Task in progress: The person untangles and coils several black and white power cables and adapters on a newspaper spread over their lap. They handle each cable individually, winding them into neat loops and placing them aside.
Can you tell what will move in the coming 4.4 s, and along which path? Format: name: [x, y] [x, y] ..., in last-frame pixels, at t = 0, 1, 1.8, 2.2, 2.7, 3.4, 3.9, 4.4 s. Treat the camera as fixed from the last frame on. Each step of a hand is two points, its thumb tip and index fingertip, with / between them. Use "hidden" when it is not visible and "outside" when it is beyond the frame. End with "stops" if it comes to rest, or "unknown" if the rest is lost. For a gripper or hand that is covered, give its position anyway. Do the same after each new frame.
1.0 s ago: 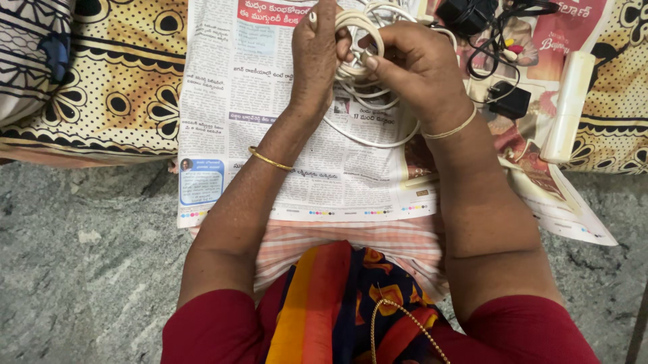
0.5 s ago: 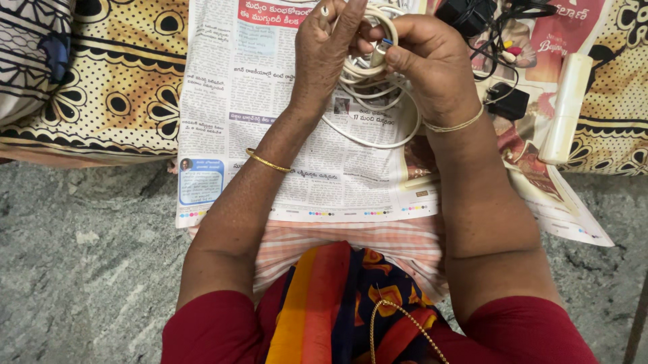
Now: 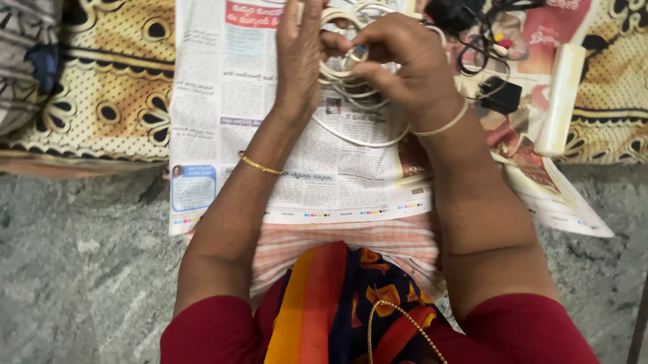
small coiled cream USB cable: [340, 45] [325, 25] [258, 31] [221, 46] stops
long off-white USB cable: hidden [364, 61] [343, 52] hidden hidden [506, 50] [522, 45] [528, 40]
thick white cable: [362, 103] [362, 103] [362, 103] [362, 103] [362, 103] [351, 81] [349, 78] [351, 87]
left hand: [316, 3]/[327, 4] outside/[311, 15] [242, 15]/[230, 19] [379, 47]/[390, 23] [376, 47]/[389, 18] [374, 50]/[361, 8] [326, 15]/[333, 2] [387, 54]/[380, 34]
right hand: [354, 66]/[357, 42] [394, 21]/[406, 5] [354, 65]/[351, 30] [372, 40]/[371, 31] [368, 49]/[373, 29] [503, 29]/[509, 3] [526, 32]/[520, 9] [524, 54]/[508, 41]

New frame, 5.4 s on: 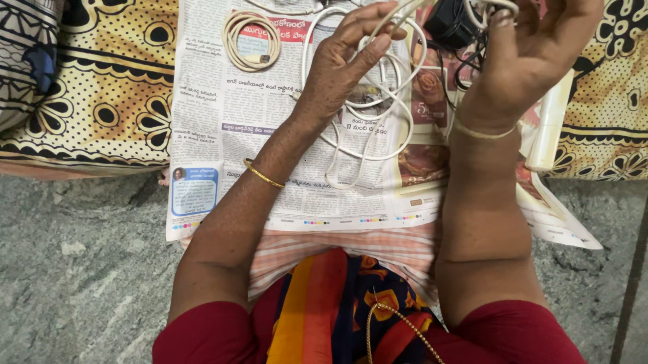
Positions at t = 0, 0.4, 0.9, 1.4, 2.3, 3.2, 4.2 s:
long off-white USB cable: [446, 6] [442, 17] [391, 38] [391, 34] [392, 27] [422, 40] [433, 61]
left hand: [385, 43]/[399, 35] [362, 30]/[378, 10] [375, 41]/[386, 30] outside [362, 22]/outside [395, 53]/[404, 33] [392, 50]/[404, 31]
right hand: [491, 8]/outside [439, 36]/[468, 15] [382, 62]/[390, 34] outside/[516, 2] [406, 58]/[405, 57] [414, 46]/[431, 36] [459, 11]/[470, 5]

